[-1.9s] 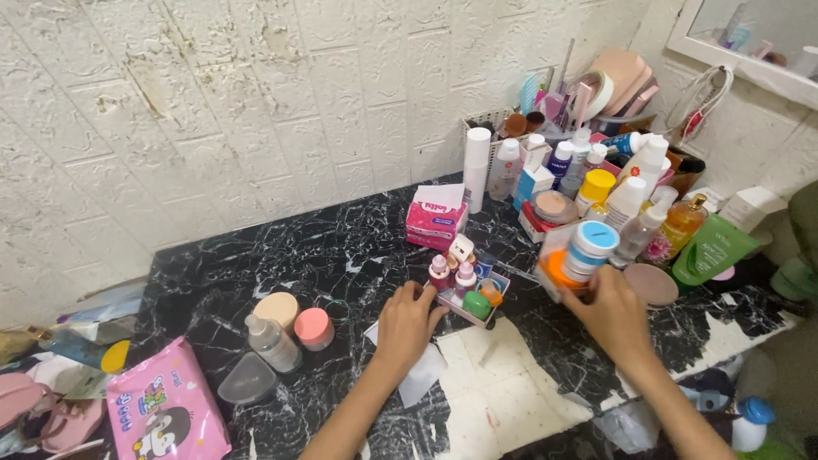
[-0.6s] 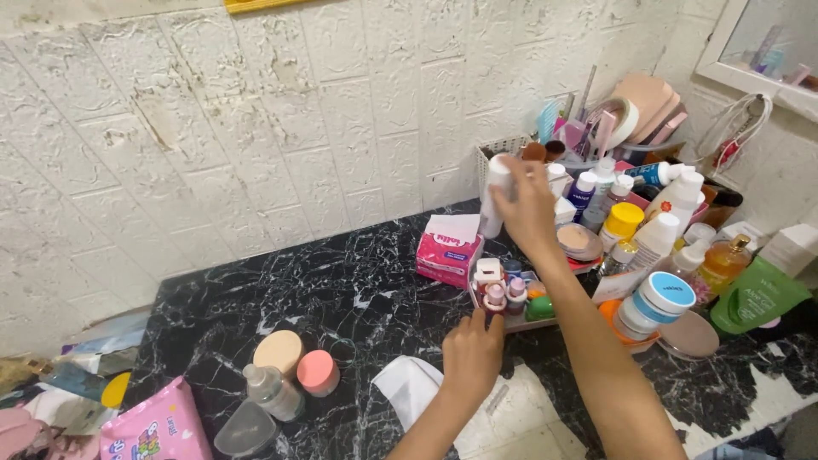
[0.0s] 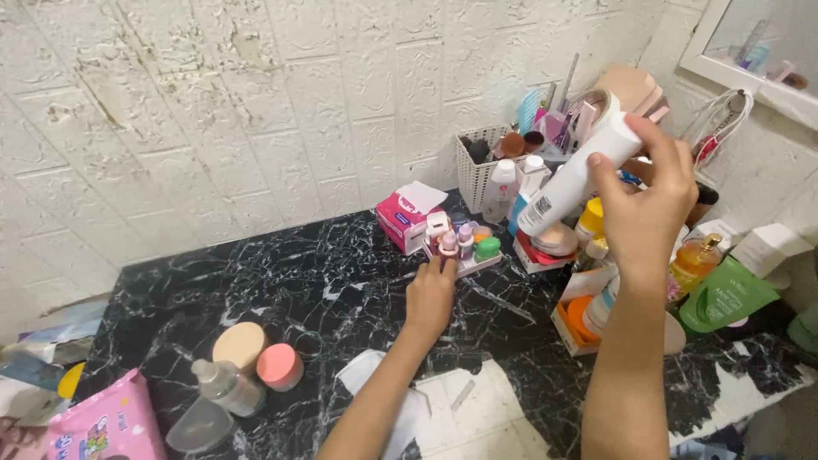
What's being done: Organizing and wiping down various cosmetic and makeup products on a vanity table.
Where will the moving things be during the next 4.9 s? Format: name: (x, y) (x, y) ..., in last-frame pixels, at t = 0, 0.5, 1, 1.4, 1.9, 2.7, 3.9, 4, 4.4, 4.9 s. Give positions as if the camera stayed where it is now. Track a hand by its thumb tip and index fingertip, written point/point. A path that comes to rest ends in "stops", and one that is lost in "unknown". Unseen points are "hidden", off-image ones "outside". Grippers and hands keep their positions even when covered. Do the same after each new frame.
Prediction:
small tray of mini bottles: (465, 250) (479, 244) (482, 244) stops
tall white bottle: (578, 175) (569, 172) (546, 234) (585, 249) (584, 251) (566, 249) (574, 246) stops
small magenta tissue pack: (409, 217) (409, 217) (409, 217) (415, 207) (413, 210) (517, 318) (510, 303) (513, 294) (516, 278) (512, 290)
left hand: (446, 277)/(448, 267) (458, 265)/(454, 260) (446, 255)/(437, 243) (426, 241)/(388, 200) (420, 238)/(394, 207) (495, 366)/(496, 297) (483, 240)/(472, 224) (478, 243)/(467, 227) (477, 244)/(466, 225) (484, 248)/(457, 225)
right hand: (599, 157)/(631, 122) (582, 155)/(609, 120) (545, 218)/(562, 171) (586, 241)/(601, 207) (584, 239)/(600, 213) (571, 230)/(587, 187) (494, 344)/(506, 302) (487, 327)/(512, 289) (479, 314)/(503, 287) (525, 359)/(550, 336)

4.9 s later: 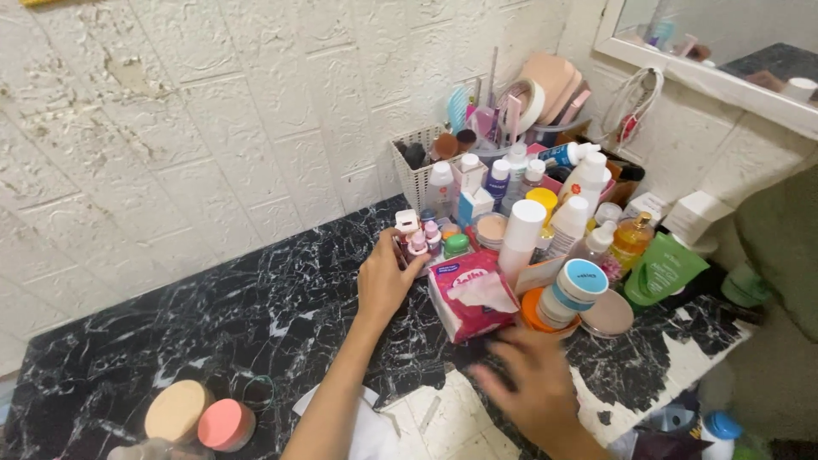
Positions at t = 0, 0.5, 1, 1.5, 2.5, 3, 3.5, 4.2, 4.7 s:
white jar with blue lid: (580, 282) (585, 285) (561, 306) (533, 300) stops
clear jar with white lid: (560, 304) (559, 309) (527, 279) (544, 291) (530, 403) (524, 458) outside (539, 277) (559, 266)
left hand: (428, 254)/(397, 235) (558, 333)/(551, 289) (532, 302)/(514, 269) (542, 316)/(536, 280) outside unknown
right hand: (481, 367)/(502, 339) (581, 301)/(607, 282) (558, 322)/(592, 311) (596, 334)/(593, 326) outside/(504, 424) (509, 453)/(514, 431) outside/(513, 446) (515, 292)/(550, 264) (546, 281)/(573, 241)

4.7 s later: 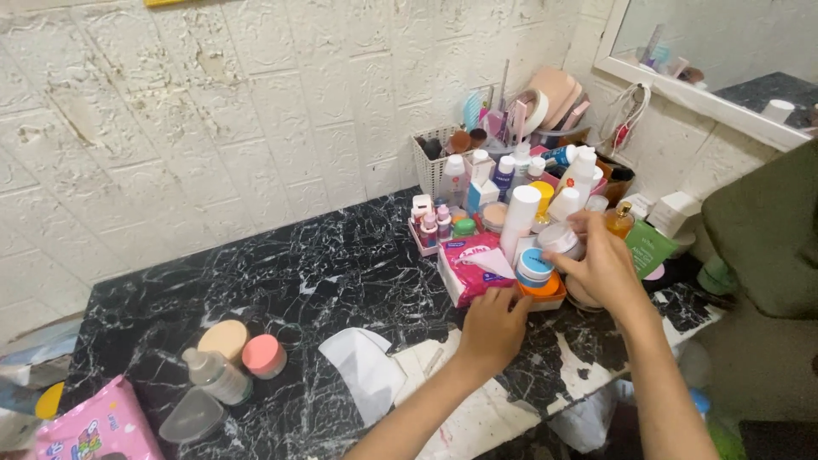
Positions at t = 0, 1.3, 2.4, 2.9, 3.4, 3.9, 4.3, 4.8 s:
clear jar with white lid: (559, 241) (596, 283) stops
clear spray bottle: (217, 376) (217, 376) (275, 353) (488, 299) (496, 298) stops
jar with coral pink lid: (263, 355) (263, 355) (476, 316) (521, 308) stops
round beige powder jar: (222, 341) (222, 341) (222, 341) (222, 341) (222, 341) (231, 342) (379, 335) (573, 344)
left hand: (521, 315)/(527, 294) (458, 362)/(447, 356) (290, 364)/(256, 337) (499, 315)/(485, 278) (424, 310)/(416, 272) (254, 360)/(245, 308) (393, 361)/(379, 313) (497, 416)/(498, 343)
right hand: (547, 252)/(571, 219) (509, 312)/(509, 296) (465, 332)/(479, 307) (523, 327)/(531, 308) (526, 323)/(534, 316) (524, 332)/(529, 324) (520, 344)/(526, 331) (561, 367)/(586, 342)

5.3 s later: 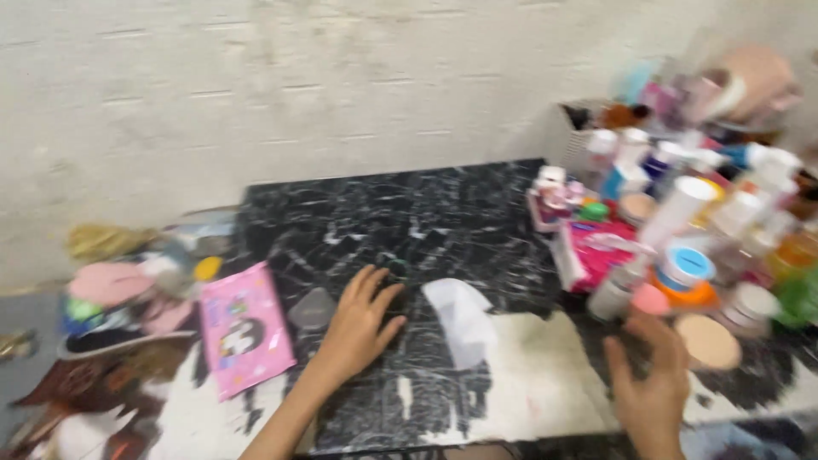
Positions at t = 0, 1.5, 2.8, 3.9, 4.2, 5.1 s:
pink cartoon wet wipes pack: (245, 330) (246, 324) (697, 391) hidden hidden hidden
left hand: (403, 322)/(400, 288) (304, 346)/(294, 311) (468, 369)/(474, 337) (360, 306)/(352, 309) (177, 378)/(179, 347) outside
right hand: (613, 340)/(643, 325) (506, 355)/(506, 337) (749, 426)/(756, 378) unknown

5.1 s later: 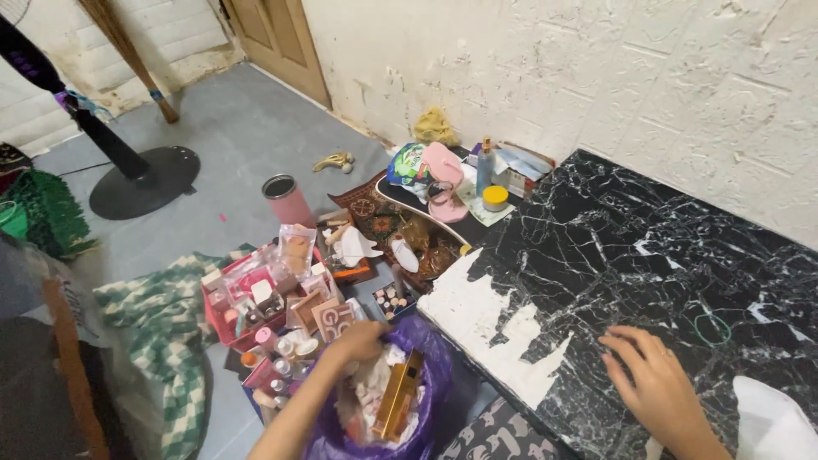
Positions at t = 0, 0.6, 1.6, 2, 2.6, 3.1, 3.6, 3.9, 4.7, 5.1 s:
white wet wipe: (775, 422) (775, 422) (775, 422) (775, 422) (775, 422) (775, 422) (775, 422) (775, 422) outside outside
blue basket of lipsticks: (390, 302) (386, 298) (360, 267) (467, 195) (713, 337) (694, 334) (709, 343) (715, 349) stops
beige concealer tube: hidden hidden hidden (470, 148) (771, 306) (752, 297) (713, 299) (706, 299) outside outside
left hand: (372, 350)/(388, 333) (379, 298)/(369, 294) (345, 269)/(336, 262) (456, 200)/(456, 174) (683, 287)/(691, 290) (678, 265)/(683, 272) (663, 289)/(685, 279) (706, 302)/(719, 286) outside outside
right hand: (605, 360)/(604, 340) (601, 362)/(599, 342) (607, 352)/(603, 336) (668, 331)/(669, 319) (754, 327)/(759, 304) (760, 333)/(781, 308) (811, 333)/(783, 320) (791, 361)/(797, 357) outside outside

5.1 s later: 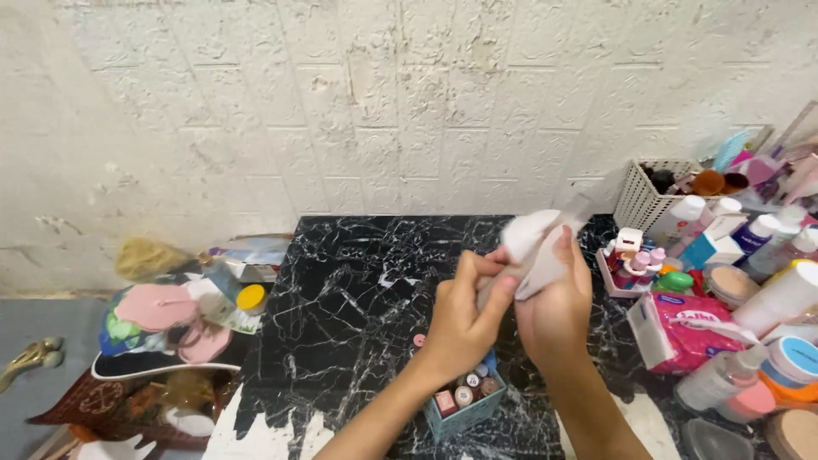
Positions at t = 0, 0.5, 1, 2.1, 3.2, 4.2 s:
white wet wipe: (534, 250) (538, 265) (547, 267) (435, 288) (432, 310) (391, 272)
beige concealer tube: (539, 248) (520, 244) (514, 256) (406, 268) (398, 307) hidden
pink lip gloss tube: (419, 341) (419, 341) (419, 341) (419, 341) (419, 341) (419, 259)
left hand: (505, 275)/(493, 273) (492, 268)/(491, 254) (503, 268)/(509, 246) (395, 242)/(434, 232) (386, 339)/(389, 296) (394, 308)/(419, 309)
right hand: (570, 235)/(531, 231) (552, 231)/(557, 195) (563, 233)/(559, 216) (438, 287)/(437, 265) (435, 314)/(425, 306) (413, 308)/(391, 286)

